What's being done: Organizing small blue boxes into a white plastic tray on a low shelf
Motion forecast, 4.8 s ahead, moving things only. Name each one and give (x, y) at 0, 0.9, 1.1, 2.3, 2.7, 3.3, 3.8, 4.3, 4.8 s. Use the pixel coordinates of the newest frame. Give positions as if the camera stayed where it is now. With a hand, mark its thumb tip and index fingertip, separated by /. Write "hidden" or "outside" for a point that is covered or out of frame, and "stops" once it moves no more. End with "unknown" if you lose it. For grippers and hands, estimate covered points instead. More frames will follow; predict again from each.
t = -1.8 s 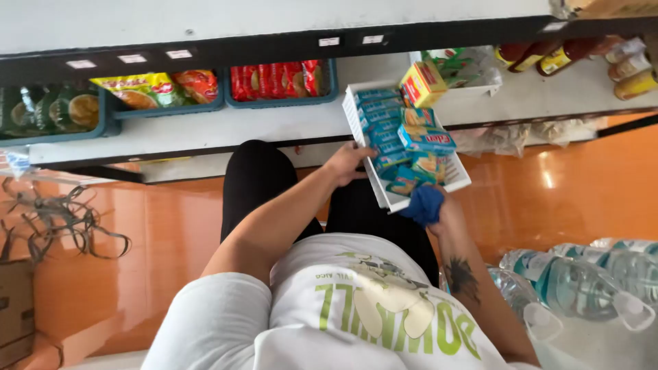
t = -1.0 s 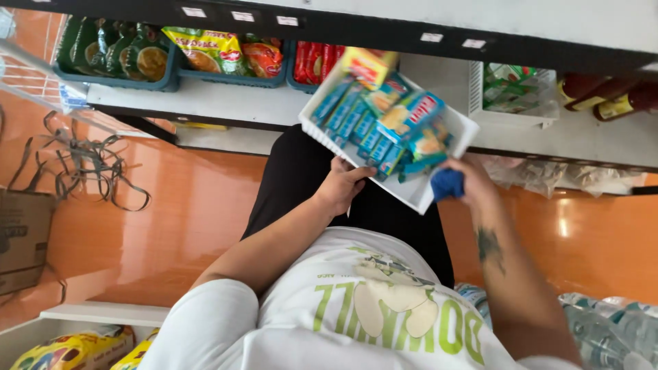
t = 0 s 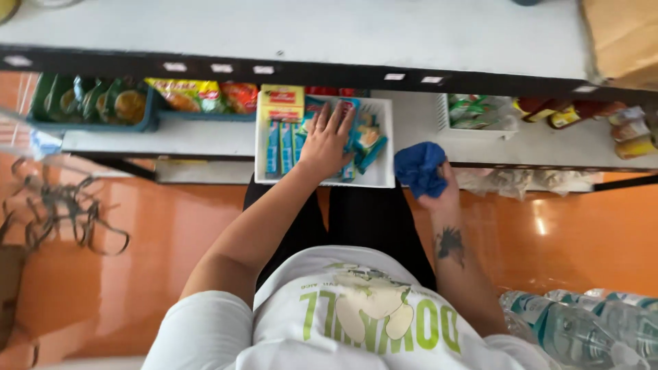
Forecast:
blue cleaning cloth: (419, 168) (373, 156) (396, 147) (433, 188) (447, 198) (420, 179) (415, 142) (479, 149) (419, 168)
blue Eden cheese box: (339, 118) (349, 159) (375, 171) (396, 37) hidden hidden hidden hidden hidden
blue cheese sachet: (371, 153) (371, 153) (371, 153) (371, 153) (371, 153) (381, 150) (388, 151) (473, 45) (441, 35)
left hand: (350, 156)/(350, 109) (356, 176)/(353, 149) (363, 192)/(368, 165) (407, 78)/(405, 20) unknown
right hand: (441, 150)/(431, 154) (365, 189)/(373, 153) (403, 148)/(407, 129) (463, 179)/(453, 169) (468, 185)/(462, 176) (433, 171)/(437, 163) (417, 150)/(435, 124) (508, 152)/(505, 133) (434, 154)/(437, 145)

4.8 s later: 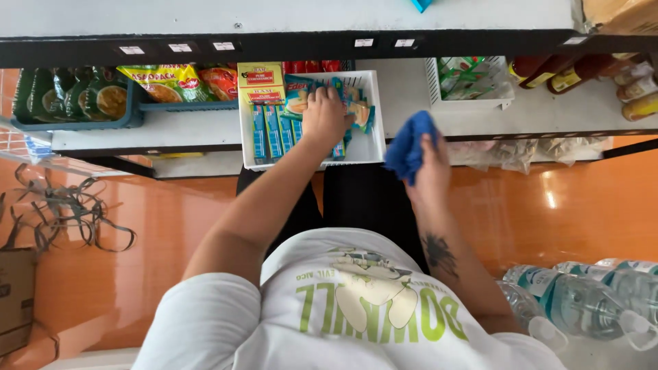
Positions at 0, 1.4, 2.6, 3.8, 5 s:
blue cleaning cloth: (410, 146) (442, 143) (375, 163) (464, 152) (346, 146)
blue cheese sachet: (352, 111) (489, 19) outside stops
blue cheese sachet: hidden hidden (395, 124) outside hidden
blue cheese sachet: (297, 99) (297, 99) (297, 99) hidden (359, 112)
left hand: (351, 120)/(331, 94) (456, 40)/(485, 1) (383, 158)/(392, 115) outside (350, 139)/(350, 124)
right hand: (425, 131)/(428, 122) (474, 130)/(458, 121) (385, 165)/(387, 134) (481, 154)/(476, 135) (343, 160)/(342, 134)

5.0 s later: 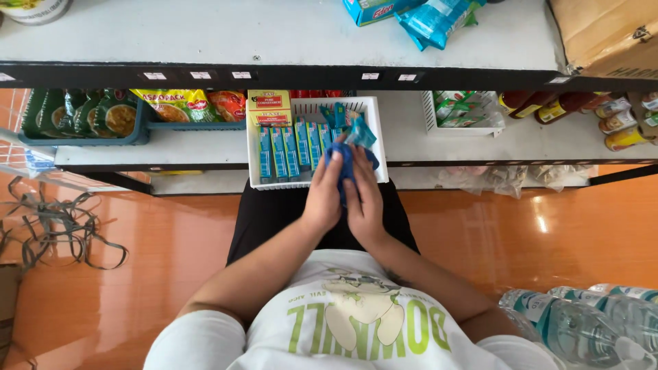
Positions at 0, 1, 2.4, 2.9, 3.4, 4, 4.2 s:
blue cleaning cloth: (347, 166) (424, 186) (369, 173) (430, 155) (438, 183) (414, 200) (405, 201)
blue cheese sachet: (359, 135) hidden outside stops
blue cheese sachet: hidden hidden (369, 147) (408, 178) (427, 111) (456, 6) (456, 6)
left hand: (351, 159)/(350, 145) (395, 147)/(393, 134) (370, 156)/(367, 136) (417, 188)/(425, 160) unknown
right hand: (345, 179)/(344, 155) (464, 166)/(423, 161) (373, 178)/(378, 153) (427, 150)/(418, 149) (457, 168)/(436, 162) (428, 185)/(411, 182) (419, 186)/(402, 184)

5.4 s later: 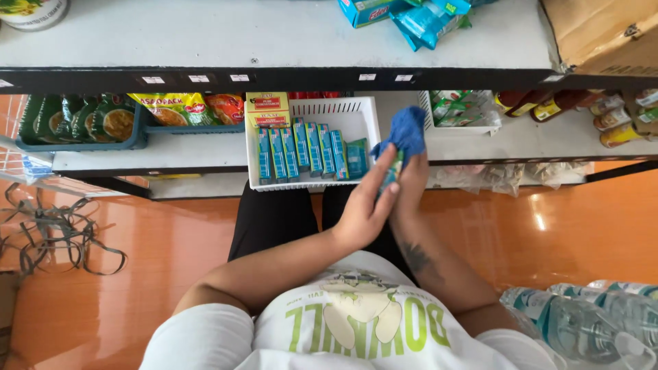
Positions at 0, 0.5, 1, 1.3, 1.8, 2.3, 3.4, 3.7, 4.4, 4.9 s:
blue cleaning cloth: (405, 134) (456, 138) (452, 183) (427, 197) (428, 203) (375, 153) (354, 175) (378, 177) (391, 209) (384, 204)
blue cheese sachet: (391, 170) (441, 177) hidden hidden hidden hidden hidden hidden hidden hidden
blue cheese sachet: (357, 158) (357, 158) (357, 158) (357, 158) (364, 159) (368, 168) (331, 156) (380, 119) (487, 40) (485, 37)
left hand: (395, 189)/(395, 151) (438, 190)/(464, 159) (450, 38)/(449, 36) (335, 158)/(334, 152) (369, 146)/(365, 142) (379, 173)/(380, 155) (336, 154)/(351, 157) (370, 187)/(377, 171) (526, 73)/(547, 55) (299, 132)/(290, 102)
right hand: (404, 150)/(405, 135) (441, 134)/(421, 129) (468, 169)/(456, 175) (447, 180)/(435, 172) (453, 185)/(444, 176) (381, 178)/(396, 144) (343, 202)/(345, 179) (387, 164)/(385, 133) (406, 219)/(407, 183) (400, 199)/(397, 194)

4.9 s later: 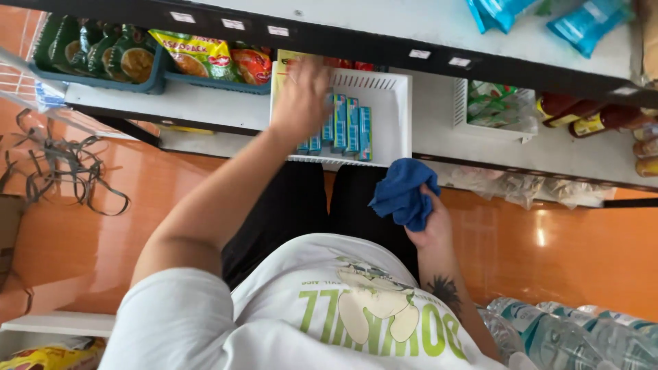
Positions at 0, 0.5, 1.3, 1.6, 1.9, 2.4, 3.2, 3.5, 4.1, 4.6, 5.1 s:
blue cleaning cloth: (404, 192) (403, 184) (383, 132) (333, 155) (378, 137) (411, 103) (351, 142) (401, 129) (341, 188) (358, 138) (370, 195)
yellow cornstarch box: (291, 74) (304, 77) (357, 166) (365, 156) (350, 165) (350, 148) (330, 138) (351, 145) (327, 149) (332, 184) outside
left hand: (330, 101)/(328, 65) (308, 85)/(320, 64) (363, 184)/(353, 150) (348, 174)/(338, 162) (362, 177)/(350, 154) (355, 163)/(329, 150) (319, 149)/(304, 148) (335, 162)/(318, 144) (297, 114)/(323, 125) (328, 146)/(336, 148) outside
right hand: (423, 190)/(421, 184) (423, 181)/(422, 179) (384, 137)/(381, 116) (326, 179)/(320, 157) (372, 146)/(376, 136) (400, 113)/(413, 96) (343, 163)/(347, 141) (390, 131)/(391, 112) (324, 223)/(325, 203) (347, 159)/(349, 123) (372, 192)/(364, 171)

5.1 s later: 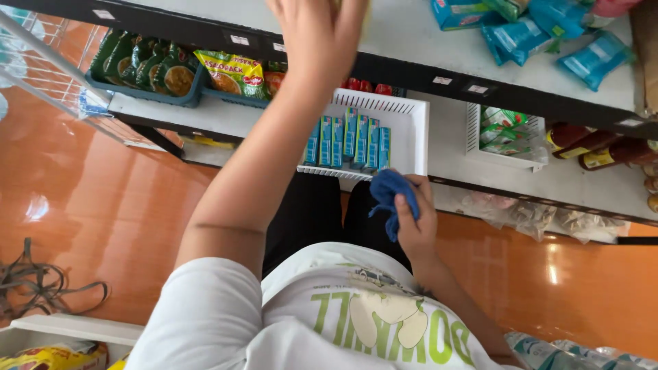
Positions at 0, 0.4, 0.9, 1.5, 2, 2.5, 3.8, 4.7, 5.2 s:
blue cleaning cloth: (394, 199) (420, 174) (446, 174) (434, 176) (439, 173) (386, 147) (357, 176) (357, 182) (443, 174)
yellow cornstarch box: (350, 12) (330, 2) outside stops
blue Eden cheese box: (383, 149) (383, 149) (401, 143) (401, 152) (405, 148) (392, 142) (356, 157) outside outside
left hand: outside/(341, 10) (394, 28)/outside (396, 171)/(401, 130) (407, 129)/(405, 129) (401, 142)/(401, 128) (365, 124)/(381, 132) (338, 126)/(355, 154) outside (360, 170)/(358, 157)
right hand: (397, 196)/(389, 176) (442, 150)/(429, 150) (486, 164)/(458, 156) (453, 154)/(443, 153) (454, 151)/(447, 153) (379, 153)/(389, 131) (340, 201)/(342, 167) (360, 191)/(354, 161) (462, 161)/(452, 157)

